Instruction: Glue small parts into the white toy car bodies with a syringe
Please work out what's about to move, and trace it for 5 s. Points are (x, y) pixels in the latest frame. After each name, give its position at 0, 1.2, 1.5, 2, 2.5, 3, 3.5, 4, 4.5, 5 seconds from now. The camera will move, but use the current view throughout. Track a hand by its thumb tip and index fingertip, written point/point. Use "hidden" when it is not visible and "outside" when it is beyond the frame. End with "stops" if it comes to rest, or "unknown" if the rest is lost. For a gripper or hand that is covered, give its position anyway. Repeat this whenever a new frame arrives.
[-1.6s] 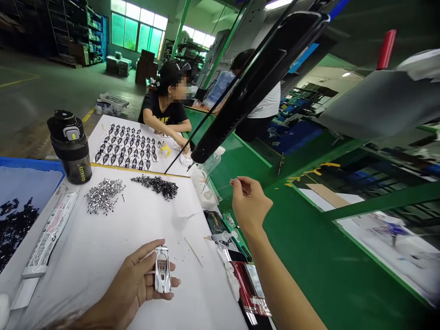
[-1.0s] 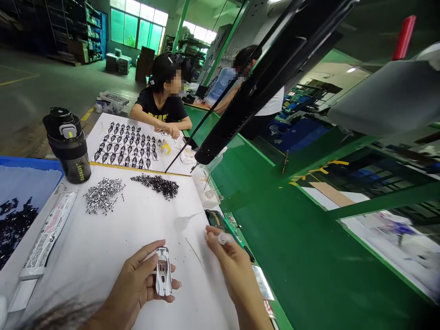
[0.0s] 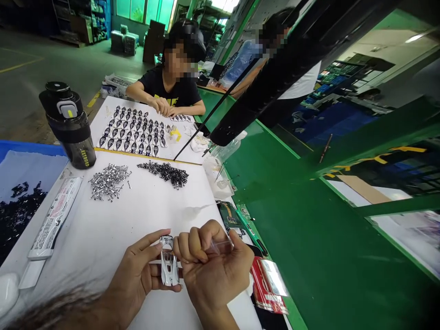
clear plastic syringe: (219, 248) (213, 252) (215, 251) (216, 265) (231, 216) (213, 247) (209, 249) (210, 250) (211, 251) (213, 253)
right hand: (233, 226)/(209, 252) (235, 231)/(206, 257) (235, 232)/(205, 258) (243, 248)/(199, 269) (265, 205)/(236, 210) (228, 229)/(207, 249) (223, 227)/(204, 252) (222, 227)/(203, 251) (225, 227)/(206, 254) (225, 228)/(204, 256)

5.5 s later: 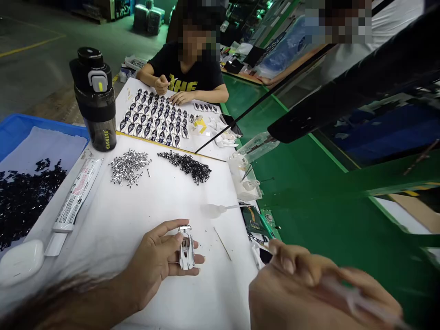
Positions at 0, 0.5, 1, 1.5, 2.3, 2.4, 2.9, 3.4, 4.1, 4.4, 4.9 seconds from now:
white toy car body: (186, 247) (183, 254) (184, 255) (179, 240) (175, 232) (173, 230) (173, 228) (174, 227) (195, 244) (205, 253) (197, 243)
clear plastic syringe: (256, 248) (267, 237) stops
small black plastic part: hidden hidden hidden (187, 194) (189, 234) (187, 232) hidden hidden hidden hidden hidden
left hand: (185, 232)/(188, 223) (187, 232)/(189, 230) (190, 232)/(191, 230) (180, 223)/(180, 215) (172, 218)/(172, 204) (169, 217)/(170, 203) (170, 214)/(169, 202) (170, 213)/(165, 205) (199, 246)/(193, 246) (201, 260)/(196, 258) (195, 245)/(191, 246)

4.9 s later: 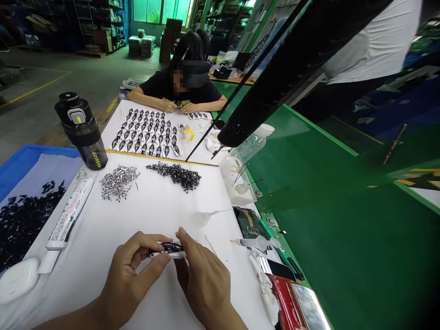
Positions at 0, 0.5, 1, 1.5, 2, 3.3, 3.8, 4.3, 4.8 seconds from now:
left hand: (167, 252)/(165, 253) (165, 257)/(163, 261) (164, 260)/(165, 259) (163, 251)/(162, 249) (159, 251)/(158, 248) (156, 252)/(154, 260) (157, 252)/(155, 262) (154, 254)/(156, 259) (154, 251)/(156, 255)
right hand: (183, 250)/(188, 229) (184, 253)/(187, 231) (185, 253)/(188, 229) (181, 248)/(173, 231) (178, 249)/(171, 230) (171, 256)/(167, 239) (169, 255)/(168, 249) (173, 259)/(169, 245) (171, 257)/(167, 242)

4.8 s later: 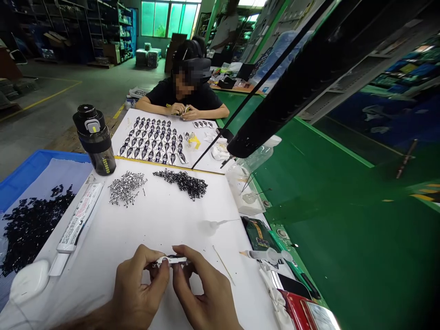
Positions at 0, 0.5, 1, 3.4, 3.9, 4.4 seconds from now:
left hand: (162, 260)/(164, 263) (162, 259)/(163, 265) (162, 258)/(163, 262) (199, 155)/(193, 148) (194, 159)/(189, 156) (195, 285)/(184, 274)

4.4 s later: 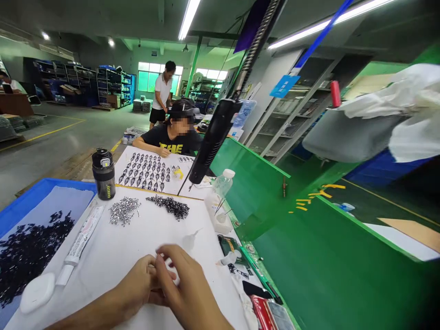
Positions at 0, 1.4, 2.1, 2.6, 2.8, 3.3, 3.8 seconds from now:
white toy car body: hidden (149, 262) (144, 250) (150, 265) (149, 263) (151, 270) (151, 272)
tiny dark car part: hidden (149, 223) (155, 236) (160, 246) (157, 246) hidden hidden
left hand: (174, 269)/(169, 269) (159, 248)/(158, 241) (154, 245)/(160, 256) (152, 243)/(150, 242) (154, 244)/(153, 249) (153, 250)/(157, 257) (151, 248)/(154, 260)
right hand: (161, 260)/(155, 257) (155, 224)/(147, 223) (161, 258)/(153, 241) (165, 248)/(164, 241) (162, 248)/(161, 246) (155, 250)/(154, 256) (183, 244)/(194, 244)

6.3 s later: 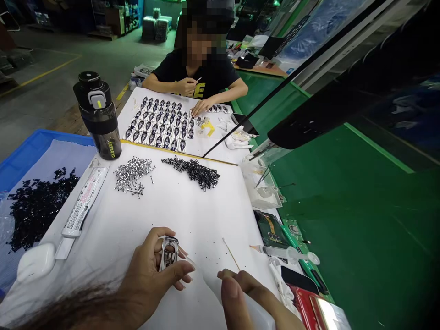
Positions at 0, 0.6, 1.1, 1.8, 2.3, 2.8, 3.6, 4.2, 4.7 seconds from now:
white toy car body: (168, 254) (168, 253) (167, 258) (165, 255) (166, 256) (165, 255) (167, 255) (177, 267) (181, 270)
thin metal rod: (262, 177) (262, 177) (262, 177) (262, 177) (274, 171) (235, 250) (199, 249) hidden hidden
left hand: (192, 258)/(175, 237) (192, 257)/(177, 237) (174, 238)/(177, 241) (174, 248)/(178, 253) (177, 251)/(180, 256) (177, 247)/(180, 253) (178, 247)/(182, 249) (177, 242)/(186, 240) (181, 252)/(186, 237)

